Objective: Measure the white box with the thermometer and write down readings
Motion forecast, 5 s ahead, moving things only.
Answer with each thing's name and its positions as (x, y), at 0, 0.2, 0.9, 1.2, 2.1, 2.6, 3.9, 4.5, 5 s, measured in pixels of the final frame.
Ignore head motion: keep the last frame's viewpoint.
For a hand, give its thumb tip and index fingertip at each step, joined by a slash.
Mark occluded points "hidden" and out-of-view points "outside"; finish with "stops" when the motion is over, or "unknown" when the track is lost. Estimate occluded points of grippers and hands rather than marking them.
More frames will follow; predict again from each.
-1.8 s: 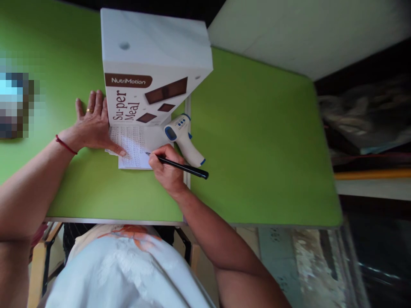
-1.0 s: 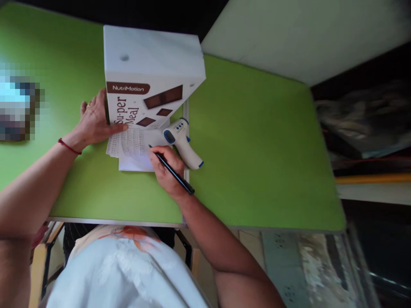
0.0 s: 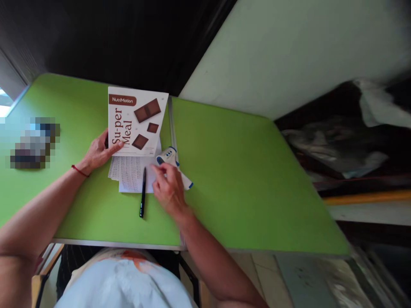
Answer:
white and blue infrared thermometer: (173, 164) (172, 164) (149, 162) (143, 163) (145, 162) (144, 163) (145, 164) (173, 152) (171, 161)
left hand: (125, 143)/(121, 134) (125, 143)/(121, 135) (125, 143)/(121, 135) (125, 144)/(122, 136) (125, 145)/(122, 138) (125, 146)/(122, 138) (126, 151)/(121, 136) stops
right hand: (159, 176)/(149, 165) (167, 170)/(173, 159) (143, 165)/(144, 169) (137, 165)/(139, 168) (136, 166)/(137, 169) (135, 166)/(136, 169) (137, 167)/(137, 166) (164, 161)/(168, 155) (163, 168)/(169, 164)

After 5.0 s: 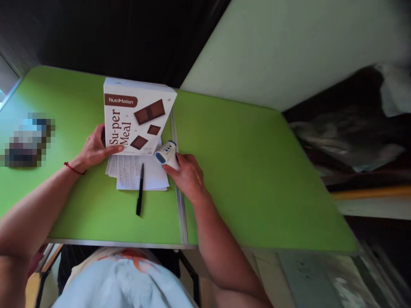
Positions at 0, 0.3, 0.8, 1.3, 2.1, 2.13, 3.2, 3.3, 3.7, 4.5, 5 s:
white NutriMotion Super Meal box: (136, 120) (136, 119) (144, 123) stops
black pen: (140, 189) (140, 189) (138, 193) (177, 181) (172, 189) (172, 189) (173, 188) (174, 188) stops
left hand: (124, 149)/(114, 129) (124, 147)/(113, 124) (129, 167)/(113, 127) (132, 174)/(115, 128) (129, 179)/(118, 130) (130, 178)/(118, 130) (132, 179)/(117, 130) (133, 178)/(117, 130) (131, 178)/(116, 130) stops
right hand: (162, 164)/(169, 160) (163, 162)/(166, 157) (150, 176)/(143, 181) (148, 176)/(151, 176) (146, 177)/(149, 183) (145, 177)/(149, 183) (146, 177)/(150, 182) (146, 177)/(150, 182) (147, 176)/(151, 182) stops

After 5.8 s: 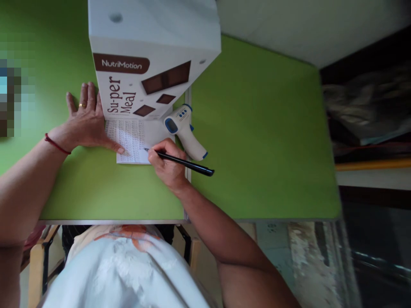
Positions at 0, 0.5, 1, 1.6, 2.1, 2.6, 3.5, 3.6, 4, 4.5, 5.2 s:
white NutriMotion Super Meal box: (146, 73) (146, 73) (146, 73) (146, 73) (141, 72) (142, 60) (137, 77) (137, 79) (135, 81) (134, 80) (134, 68)
white and blue infrared thermometer: (185, 131) (185, 131) (185, 131) (185, 131) (185, 131) (180, 127) (152, 141) (152, 140) (149, 142) (150, 141) (155, 138)
black pen: (180, 161) (182, 161) (179, 161) (182, 161) (147, 162) (140, 180) stops
left hand: (126, 153)/(107, 89) (128, 153)/(106, 89) (126, 152)/(106, 88) (127, 150)/(106, 89) (127, 114)/(111, 76) (126, 105)/(118, 96) (120, 116)/(109, 100) (120, 118)/(108, 99) (119, 123)/(108, 98) stops
right hand: (149, 149)/(153, 155) (150, 149)/(154, 155) (148, 148)/(152, 155) (150, 147)/(153, 153) (154, 150)/(136, 141) (170, 135)/(177, 123) (136, 152)/(138, 152) (137, 149)/(138, 148) (133, 150)/(135, 149) (135, 148)/(135, 148) (133, 144)/(133, 144)

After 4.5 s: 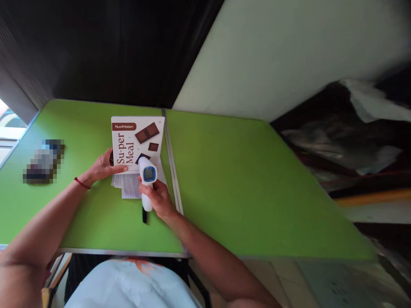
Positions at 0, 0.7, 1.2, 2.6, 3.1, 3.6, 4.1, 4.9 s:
white and blue infrared thermometer: (147, 181) (150, 178) (149, 179) (149, 180) (168, 169) (172, 168) (176, 175) (176, 175)
black pen: (145, 216) (145, 216) (145, 216) (145, 216) (145, 216) (145, 216) (145, 216) (171, 192)
left hand: (126, 169)/(121, 153) (127, 170)/(122, 154) (128, 171)/(124, 153) (129, 171)/(124, 156) (128, 170)/(123, 154) (127, 171)/(122, 152) (129, 172)/(123, 152) (132, 177)/(126, 152)
right hand: (138, 186)/(139, 187) (137, 183)/(137, 183) (137, 183)/(138, 185) (137, 184)/(138, 186) (156, 174)/(160, 168) (168, 178)/(170, 170) (155, 180)/(148, 181) (151, 189)/(150, 189)

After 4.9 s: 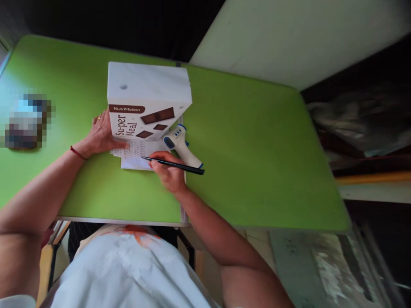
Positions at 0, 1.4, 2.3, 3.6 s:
left hand: (130, 148)/(124, 118) (129, 158)/(126, 118) (133, 156)/(123, 118) (133, 157)/(127, 116)

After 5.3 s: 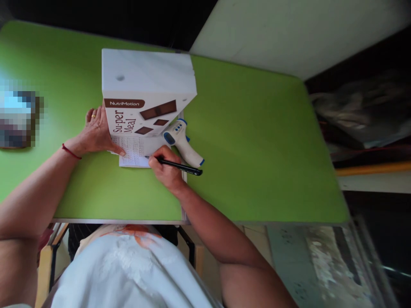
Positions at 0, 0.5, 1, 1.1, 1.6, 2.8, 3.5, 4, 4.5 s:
white NutriMotion Super Meal box: (144, 104) (141, 103) (135, 92) (134, 91) (131, 98) stops
white and blue infrared thermometer: (182, 142) (182, 142) (175, 136) (176, 136) (173, 140) (149, 147) stops
black pen: (175, 165) (154, 166) (154, 184) stops
left hand: (132, 154)/(120, 113) (127, 135)/(119, 109) (120, 121)/(114, 113) (121, 121)/(113, 111) (123, 130)/(113, 105) (123, 130)/(118, 112) (125, 137)/(118, 111) stops
right hand: (151, 156)/(155, 162) (159, 152)/(144, 150) (166, 144)/(174, 132) (168, 146)/(175, 137) (158, 150)/(155, 146) (137, 152)/(137, 156) stops

